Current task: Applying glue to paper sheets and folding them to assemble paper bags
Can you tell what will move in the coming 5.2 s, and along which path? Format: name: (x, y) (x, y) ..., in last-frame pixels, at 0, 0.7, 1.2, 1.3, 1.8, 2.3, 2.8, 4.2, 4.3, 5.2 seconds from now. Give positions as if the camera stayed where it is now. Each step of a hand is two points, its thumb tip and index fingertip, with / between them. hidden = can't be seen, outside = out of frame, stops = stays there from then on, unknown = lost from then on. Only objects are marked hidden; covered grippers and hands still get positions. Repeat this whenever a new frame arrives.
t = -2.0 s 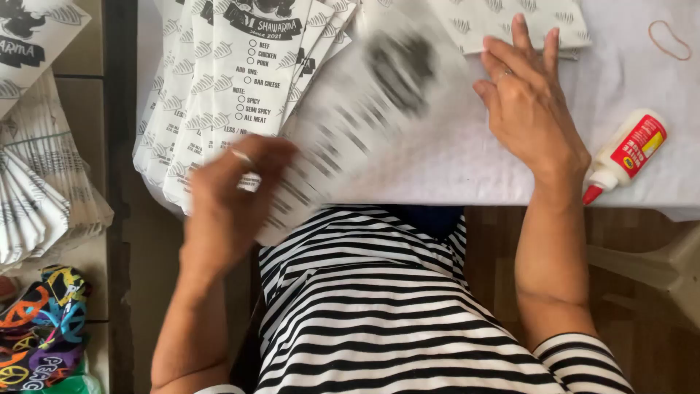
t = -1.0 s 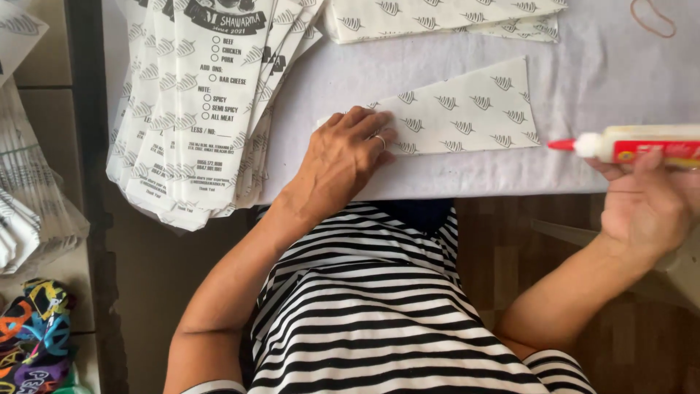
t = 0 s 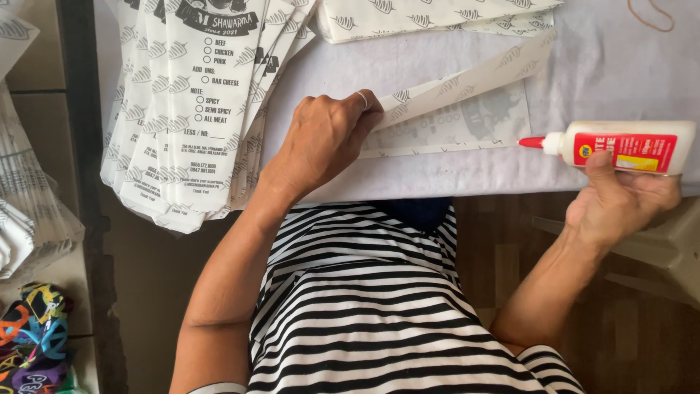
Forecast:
white glue bottle with red nozzle: (618, 148) (402, 142) (596, 119) (608, 133) (606, 133) (606, 133) (606, 133) (552, 150) (599, 150) (419, 145)
printed shawarma paper bag: (437, 112) (423, 99) (426, 116) (425, 116) (432, 114) (400, 162) (226, 110) (213, 112) stops
printed shawarma paper bag: (437, 13) (437, 13) (437, 13) (437, 13) (437, 13) (437, 13) (420, 100) (430, 113) (430, 113) (419, 99)
left hand: (377, 112)/(369, 115) (368, 104)/(360, 112) (375, 177)/(392, 143) (381, 179)/(389, 144) (382, 183)/(394, 148) (349, 205)/(363, 202) (186, 132)/(181, 115) (373, 113)/(365, 115) (372, 111)/(363, 116) (366, 103)/(358, 109)
right hand: (593, 145)/(641, 136) (397, 148)/(417, 133) (613, 122)/(654, 115) (624, 129)/(664, 106) (426, 197)/(451, 132) (503, 79)/(512, 69) (441, 170)/(442, 139) (531, 152)/(566, 160) (578, 148)/(624, 156) (409, 151)/(427, 145)

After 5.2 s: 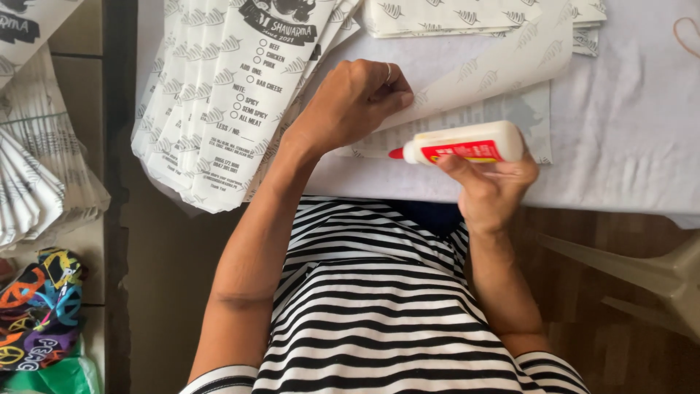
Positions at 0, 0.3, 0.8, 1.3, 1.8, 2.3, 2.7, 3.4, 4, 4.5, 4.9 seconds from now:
white glue bottle with red nozzle: (463, 146) (400, 138) (621, 151) (631, 151) (631, 151) (631, 151) (631, 151) (645, 157) (661, 158) (608, 149) (469, 135)
printed shawarma paper bag: (459, 101) (461, 97) (452, 121) (455, 123) (432, 151) (238, 72) (235, 82) stops
printed shawarma paper bag: (465, 13) (465, 13) (465, 13) (465, 13) (465, 13) (486, 11) (468, 101) (475, 108) (479, 107) (476, 101) (466, 91)
left hand: (407, 99)/(396, 105) (403, 93)/(392, 106) (413, 191)/(426, 144) (408, 203)/(428, 147) (367, 192)/(385, 187) (213, 103)/(208, 96) (392, 130)/(398, 106) (416, 104)/(406, 116) (414, 100)/(403, 103) (408, 93)/(399, 99) (406, 86)/(397, 92)
right hand: (444, 151)/(463, 147) (383, 149)/(408, 139) (639, 152)/(663, 134) (471, 200)/(499, 140) (573, 133)/(574, 129) (488, 70)/(496, 38) (610, 155)/(620, 138) (621, 164)/(661, 160) (629, 154)/(674, 156) (587, 151)/(628, 157) (452, 140)/(473, 130)

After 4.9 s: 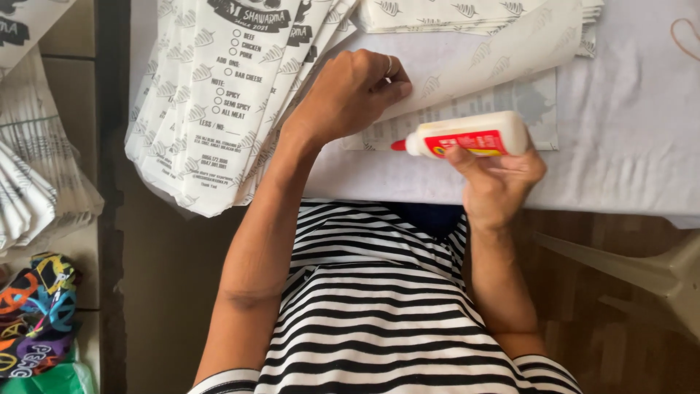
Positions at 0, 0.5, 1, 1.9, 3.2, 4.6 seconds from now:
white glue bottle with red nozzle: (468, 138) (555, 121) (639, 153) (639, 153) (628, 167) (480, 144)
printed shawarma paper bag: (465, 93) (454, 110) (460, 111) (368, 127) (254, 96) (254, 96)
printed shawarma paper bag: (459, 10) (459, 10) (459, 10) (498, 4) (460, 112) (454, 97)
left hand: (404, 88)/(395, 94) (414, 118)/(414, 114) (422, 189)/(434, 134) (317, 159)/(307, 154) (410, 108)/(401, 124) (398, 86)/(392, 93)
right hand: (451, 143)/(471, 132) (544, 128)/(594, 119) (500, 157)/(530, 122) (529, 78)/(502, 50) (603, 169)/(642, 160) (462, 147)/(484, 143)

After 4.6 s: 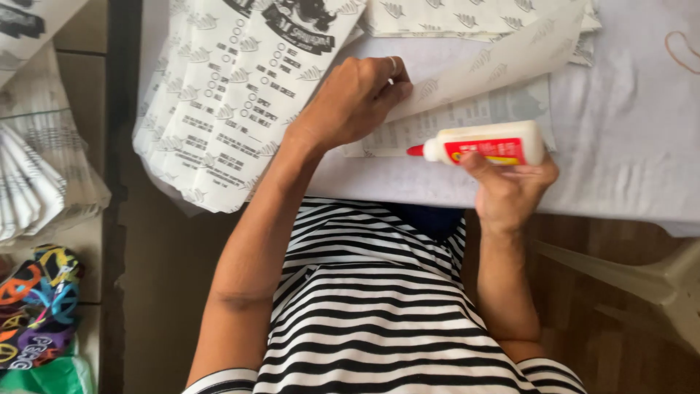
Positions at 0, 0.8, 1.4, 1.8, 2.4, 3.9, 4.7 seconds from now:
white glue bottle with red nozzle: (483, 147) (633, 151) (656, 150) (656, 150) (656, 150) (666, 179) (665, 180)
printed shawarma paper bag: (459, 101) (454, 114) (459, 115) (451, 144) (462, 144) (252, 85) (252, 85)
printed shawarma paper bag: (465, 14) (465, 14) (465, 14) (465, 14) (465, 14) (466, 119) (471, 117)
left hand: (405, 89)/(399, 95) (401, 138)/(422, 116) (421, 146)/(419, 123) (413, 155)/(418, 138) (434, 218)/(441, 129) (417, 150)/(419, 128) (409, 106)/(398, 110)
right hand: (466, 150)/(487, 147) (645, 151)/(688, 134) (537, 175)/(583, 126) (450, 180)/(480, 110) (510, 127)/(547, 94) (667, 184)/outside (660, 175)/outside

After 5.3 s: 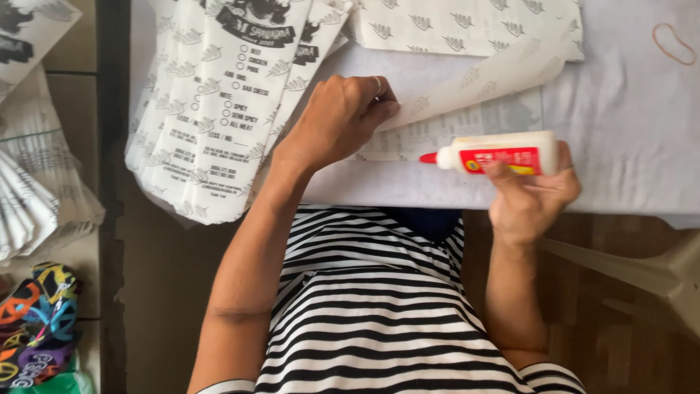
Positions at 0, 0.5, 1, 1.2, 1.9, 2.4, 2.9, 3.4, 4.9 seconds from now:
white glue bottle with red nozzle: (498, 156) (452, 141) (627, 143) (624, 149) (624, 149) (624, 149) (624, 149) (624, 149) (648, 151)
printed shawarma paper bag: (451, 109) (452, 99) (449, 124) (446, 125) (444, 125) (440, 125) (434, 128) (446, 128) (235, 90)
printed shawarma paper bag: (465, 24) (465, 24) (465, 24) (465, 24) (465, 24) (465, 24) (465, 24) (465, 24) (455, 128)
left hand: (391, 106)/(383, 113) (392, 121)/(391, 119) (388, 157)/(396, 154) (393, 157)/(399, 154) (370, 166)/(377, 155) (397, 153)/(373, 161) (417, 171)/(371, 102) (429, 214)/(427, 141) (404, 159)/(408, 140)
right hand: (489, 159)/(518, 156) (445, 152)/(484, 126) (600, 138)/(594, 137) (501, 153)/(501, 153) (504, 151)/(502, 154) (437, 159)/(459, 85) (448, 156)/(483, 79) (501, 191)/(552, 136) (640, 153)/(662, 151)

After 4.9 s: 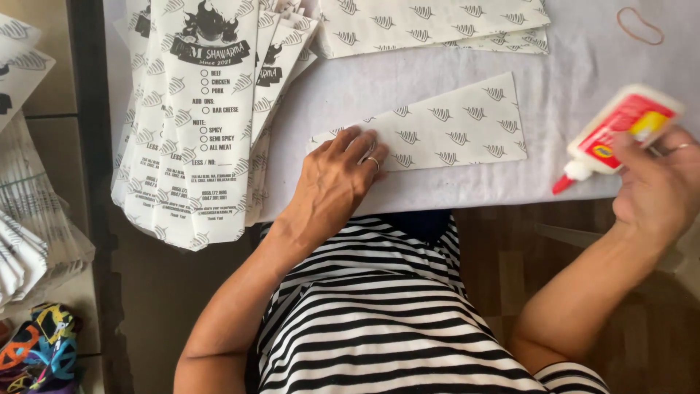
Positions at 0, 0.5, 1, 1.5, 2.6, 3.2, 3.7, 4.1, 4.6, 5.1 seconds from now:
white glue bottle with red nozzle: (620, 134) (619, 170) (531, 158) (602, 160) (628, 133) (612, 137) stops
printed shawarma paper bag: (427, 131) (427, 130) (425, 124) (429, 120) (428, 128) (435, 133) (435, 130) (432, 169) (220, 118) (238, 112)
printed shawarma paper bag: (432, 22) (432, 22) (432, 22) (432, 22) (432, 22) (432, 22) (432, 22) (432, 22) (444, 27) (452, 127)
left hand: (381, 167)/(382, 148) (360, 144)/(373, 146) (365, 125)/(356, 133) (362, 120)/(355, 128) (385, 187)/(395, 149) (397, 213)/(406, 161) (390, 223)/(344, 147) (374, 204)/(413, 180) (176, 130)/(169, 125) (267, 120)/(273, 116)
right hand: (615, 136)/(635, 131) (602, 174)/(676, 156) (518, 157)/(566, 153) (589, 156)/(635, 167) (643, 116)/(673, 103) (458, 207)/(479, 137) (494, 189)/(524, 132) (487, 72)/(503, 36) (472, 57)/(463, 57) (549, 138)/(550, 114)

